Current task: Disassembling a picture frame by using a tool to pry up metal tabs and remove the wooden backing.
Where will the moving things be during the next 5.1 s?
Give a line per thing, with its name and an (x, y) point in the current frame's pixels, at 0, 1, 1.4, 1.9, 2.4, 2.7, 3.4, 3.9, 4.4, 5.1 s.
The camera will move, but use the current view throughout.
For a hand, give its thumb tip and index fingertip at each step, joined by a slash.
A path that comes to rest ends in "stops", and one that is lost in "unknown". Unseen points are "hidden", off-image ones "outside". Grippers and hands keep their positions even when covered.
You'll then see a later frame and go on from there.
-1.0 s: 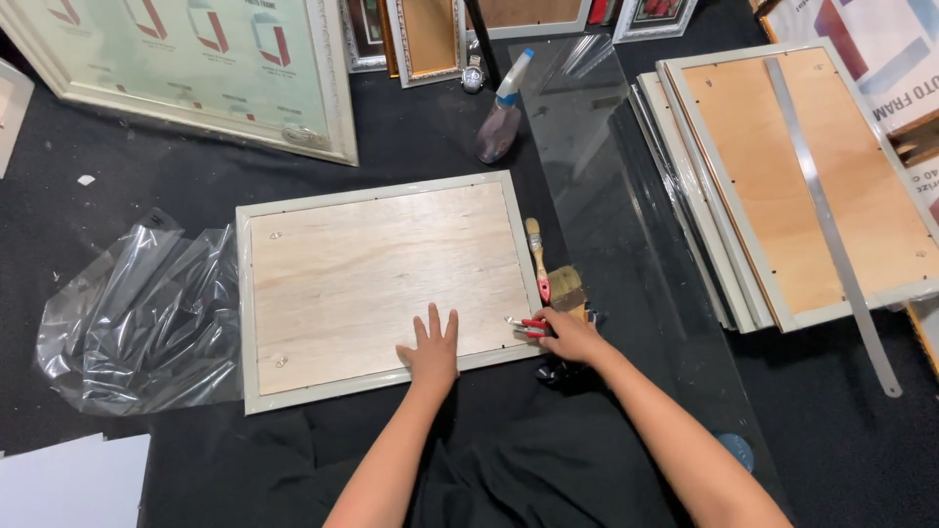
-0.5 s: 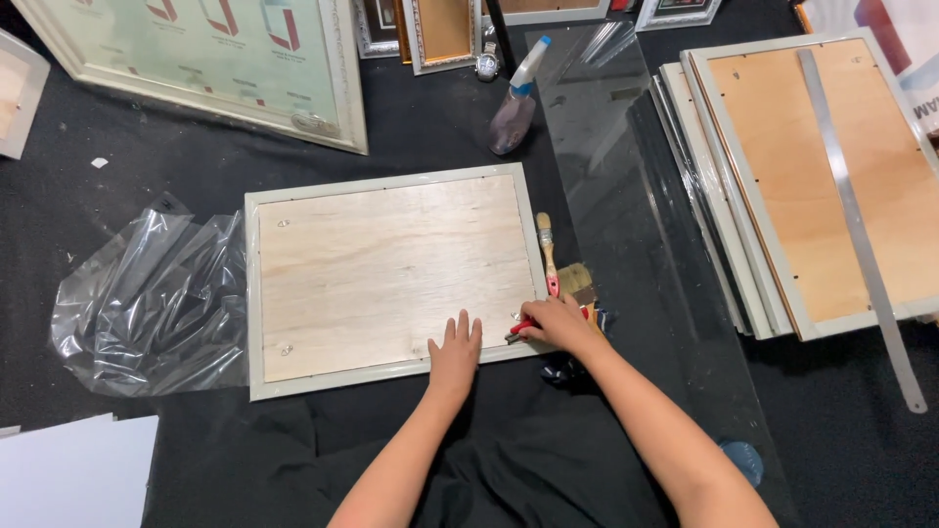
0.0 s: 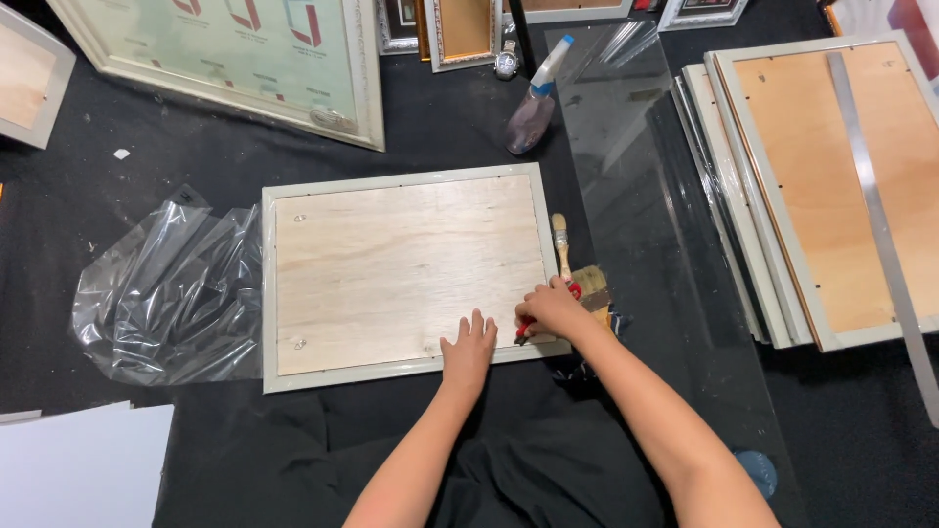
red-handled pliers: (528, 324) (549, 331) (567, 353) (584, 328) (576, 323) (576, 326) (576, 329) (578, 327) (588, 328) (580, 320)
left hand: (477, 349)/(489, 320) (478, 345)/(490, 319) (478, 346)/(490, 320) (484, 342)/(493, 323) (524, 348)/(523, 328) (522, 366)/(528, 317) (523, 342)/(536, 308) (526, 330)/(535, 307) (523, 336)/(549, 295) (524, 363)/(524, 302)
right hand: (530, 335)/(527, 320) (535, 330)/(531, 333) (529, 344)/(527, 345) (584, 319)/(583, 303) (564, 322)/(580, 337) (568, 327)/(580, 330) (568, 336)/(577, 342) (569, 335)/(577, 342) (583, 326)/(584, 332) (574, 326)/(582, 331)

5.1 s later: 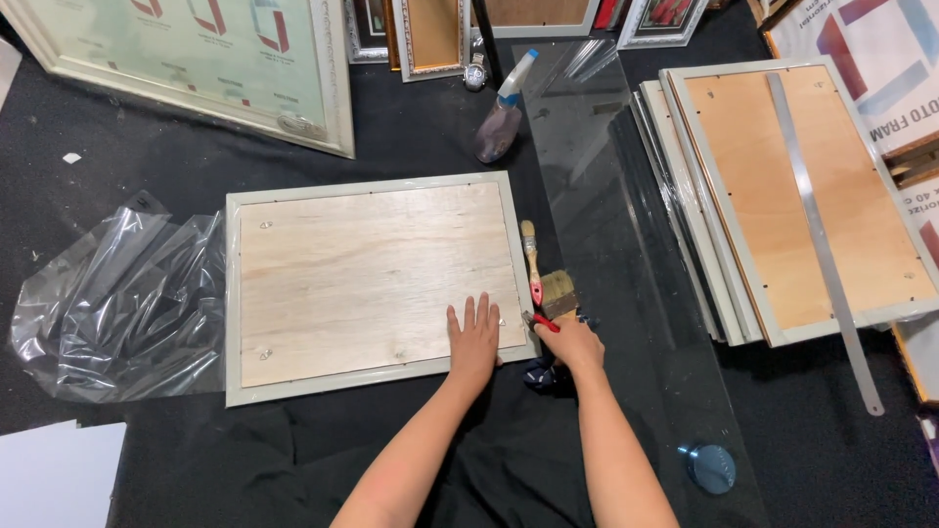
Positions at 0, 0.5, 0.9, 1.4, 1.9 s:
red-handled pliers: (546, 323) (541, 329) (559, 341) (566, 344) (567, 348)
left hand: (493, 366)/(493, 307) (487, 359)/(499, 309) (494, 366)/(507, 308) (512, 356)/(523, 316) (529, 323)/(530, 318)

